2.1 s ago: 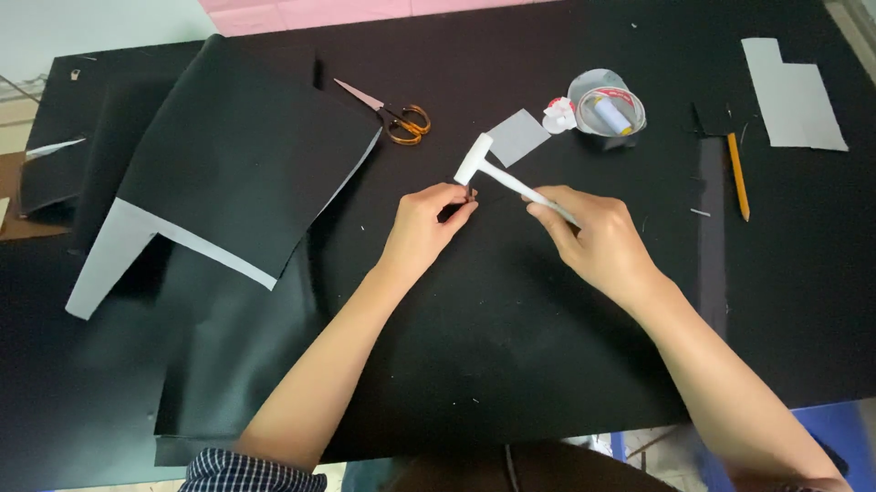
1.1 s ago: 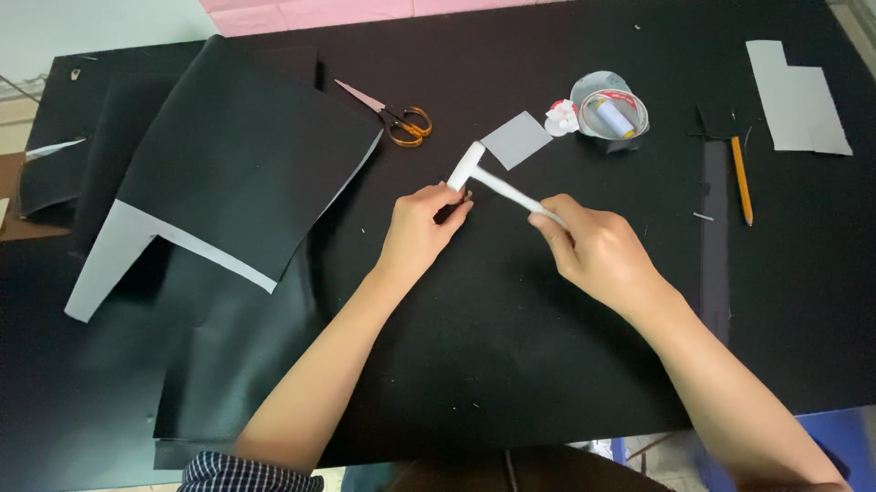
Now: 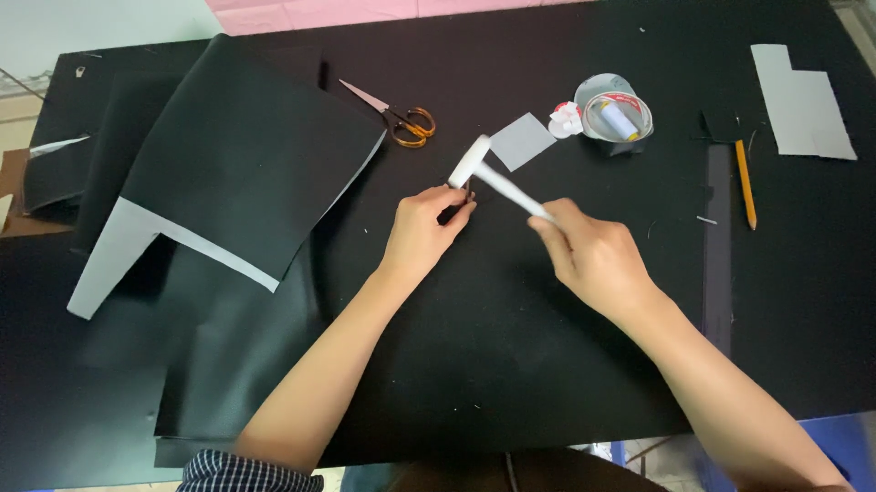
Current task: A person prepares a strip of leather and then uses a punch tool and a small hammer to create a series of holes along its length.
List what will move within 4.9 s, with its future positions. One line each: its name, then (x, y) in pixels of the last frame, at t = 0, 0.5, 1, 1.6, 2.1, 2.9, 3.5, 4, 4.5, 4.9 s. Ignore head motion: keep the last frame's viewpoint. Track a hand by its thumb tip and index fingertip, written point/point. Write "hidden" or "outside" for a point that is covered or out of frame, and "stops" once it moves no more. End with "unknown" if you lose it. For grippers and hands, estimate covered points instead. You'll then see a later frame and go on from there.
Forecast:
small white hammer: (501, 182) (496, 193) (498, 191) (516, 174) (535, 234) (538, 215) (516, 233) (495, 257) (534, 210) (544, 206)
thin metal punch tool: (468, 191) (470, 194) (470, 195) (470, 188) (487, 208) (514, 240) hidden hidden (514, 237) (521, 234)
left hand: (474, 204)/(474, 197) (473, 207)/(472, 202) (474, 204)/(475, 200) (475, 206)/(477, 200) (515, 248)/(510, 246) (506, 244)/(514, 247) (494, 243)/(504, 245) (489, 232)/(508, 221) (507, 245)/(522, 235) (505, 246)/(518, 221)
right hand: (540, 223)/(544, 224) (535, 230)/(544, 233) (537, 229)/(540, 233) (542, 226)/(541, 205) (516, 245)/(521, 226) (529, 223)/(530, 229) (518, 226)/(521, 234) (508, 243)/(511, 239) (524, 215)/(528, 230) (535, 211)/(524, 230)

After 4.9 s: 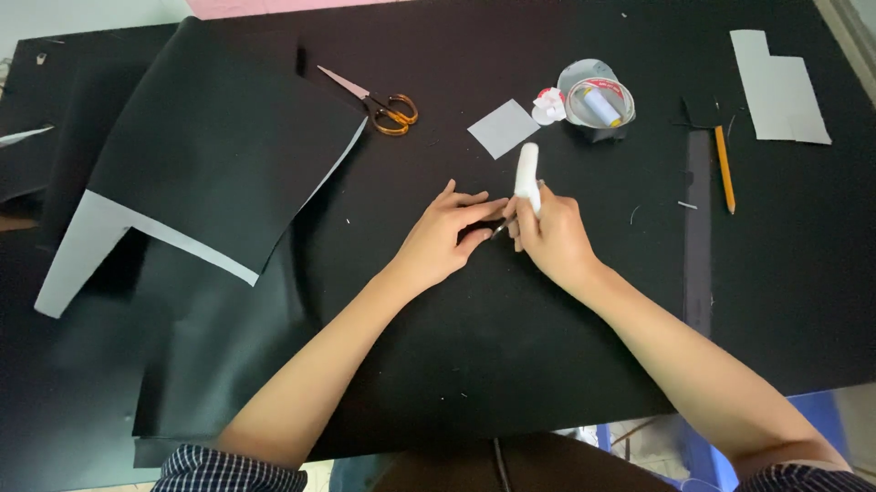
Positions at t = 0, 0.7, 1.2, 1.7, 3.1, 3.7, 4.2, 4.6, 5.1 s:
small white hammer: (530, 191) (542, 179) (536, 188) (531, 196) (508, 212) (523, 156) (502, 170) (488, 174) (485, 177)
thin metal punch tool: (508, 220) (514, 220) (511, 222) (511, 221) hidden (464, 178) (454, 179) stops
left hand: (492, 232)/(504, 206) (487, 229)/(506, 203) (487, 229)/(505, 203) (487, 230)/(504, 204) (507, 234)/(500, 225) (469, 200)/(463, 194) (455, 189)/(454, 187) stops
right hand: (521, 196)/(511, 216) (529, 182)/(515, 209) (525, 189)/(517, 212) (519, 195)/(518, 219) (501, 210)/(517, 229) (545, 183)/(536, 171) (534, 202)/(521, 198) (522, 210)/(518, 204) (519, 214)/(519, 211)

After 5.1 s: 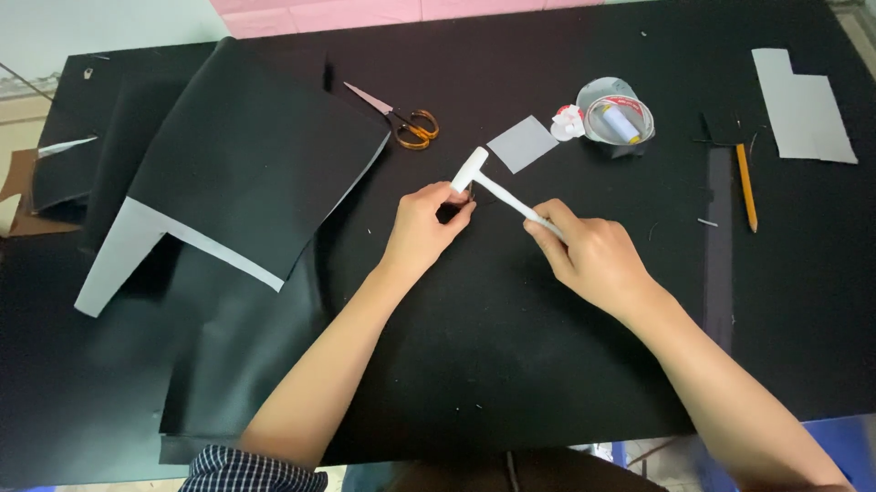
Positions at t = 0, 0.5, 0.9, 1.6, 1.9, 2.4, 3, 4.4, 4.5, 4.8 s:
small white hammer: (502, 193) (491, 209) (503, 187) (525, 173) (520, 174) (572, 172) (515, 181) (501, 192) (525, 178) (506, 191)
right hand: (536, 229)/(535, 226) (525, 238)/(528, 235) (535, 227)/(537, 228) (553, 225)/(556, 231) (551, 218)/(549, 224) (583, 224)/(572, 222) (545, 225)/(550, 226) (538, 229)/(543, 231) (555, 220)/(553, 222) (541, 226)/(547, 230)

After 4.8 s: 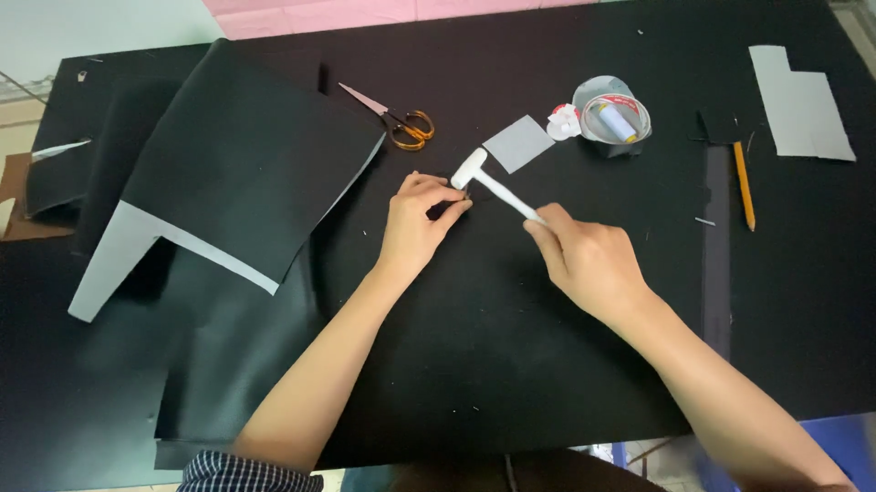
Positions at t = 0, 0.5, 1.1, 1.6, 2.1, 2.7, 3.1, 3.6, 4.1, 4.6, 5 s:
small white hammer: (501, 191) (542, 210) (507, 241) (544, 199) (553, 185) (579, 173) (537, 209) (526, 223) (521, 225) stops
thin metal punch tool: (467, 193) (503, 219) (513, 227) (522, 234) (529, 226) (542, 213) (523, 230) (518, 233) (516, 236) (506, 222) (497, 211)
left hand: (468, 203)/(464, 198) (505, 237)/(501, 233) (498, 246)/(501, 240) (506, 245)/(509, 239) (502, 246)/(510, 237) (501, 243)/(509, 237) (499, 241)/(506, 239) (499, 242)/(502, 240) (499, 242)/(503, 238) (516, 245)/(516, 229) (516, 242)/(512, 236)
right hand: (536, 227)/(543, 230) (517, 223)/(520, 211) (511, 233)/(518, 243) (533, 204)/(527, 227) (538, 198)/(526, 224) (560, 182)/(538, 211) (528, 207)/(533, 227) (517, 218)/(530, 237) (519, 223)/(529, 237) (518, 224)/(524, 237) (515, 223)/(521, 226)

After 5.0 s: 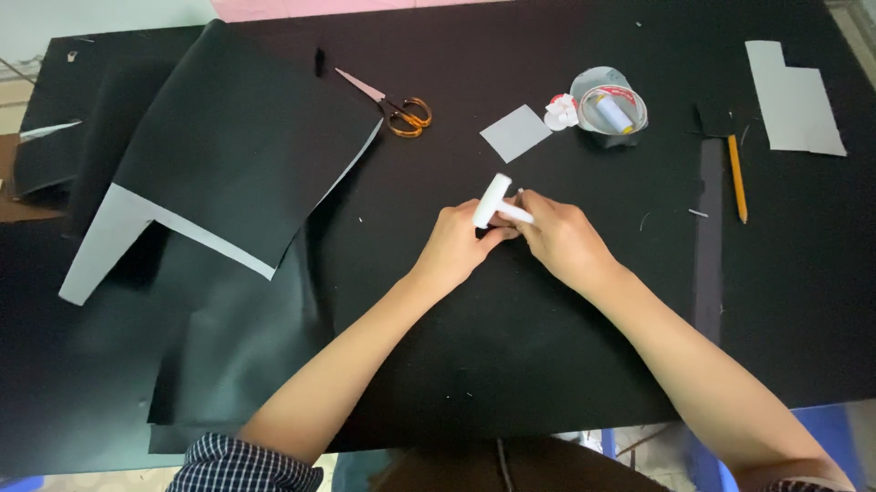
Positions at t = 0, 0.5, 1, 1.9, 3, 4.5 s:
small white hammer: (511, 210) (605, 138) (543, 131) (500, 181) (497, 171) (602, 163)
thin metal punch tool: (493, 200) (482, 185) (463, 175) stops
left hand: (511, 231)/(507, 225) (492, 213)/(485, 207) (472, 196)/(470, 192) stops
right hand: (510, 212)/(516, 215) (585, 158)/(566, 171) (567, 188)/(544, 172) (536, 220)/(536, 227) (526, 217)/(533, 229) (581, 205)/(566, 216)

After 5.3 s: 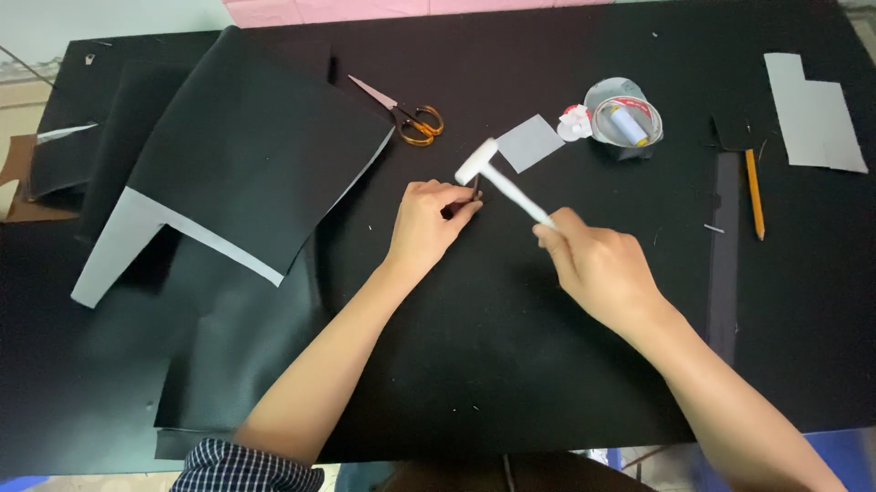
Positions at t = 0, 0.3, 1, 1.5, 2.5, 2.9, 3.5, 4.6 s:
small white hammer: (508, 189) (512, 190) (536, 249) (505, 261) (524, 242) (557, 208) (593, 180) (582, 191)
thin metal punch tool: (475, 189) (476, 191) hidden hidden hidden (533, 234) (545, 224) (543, 229)
left hand: (478, 204)/(479, 199) (478, 204)/(480, 200) (517, 253)/(512, 254) (513, 248)/(517, 248) (499, 243)/(507, 242) (509, 239)/(517, 240) stops
right hand: (546, 229)/(557, 246) (540, 239)/(552, 251) (532, 238)/(528, 240) (525, 245)/(524, 251) (529, 232)/(532, 240) (548, 212)/(537, 229) (574, 184)/(548, 216) (564, 188)/(544, 221)

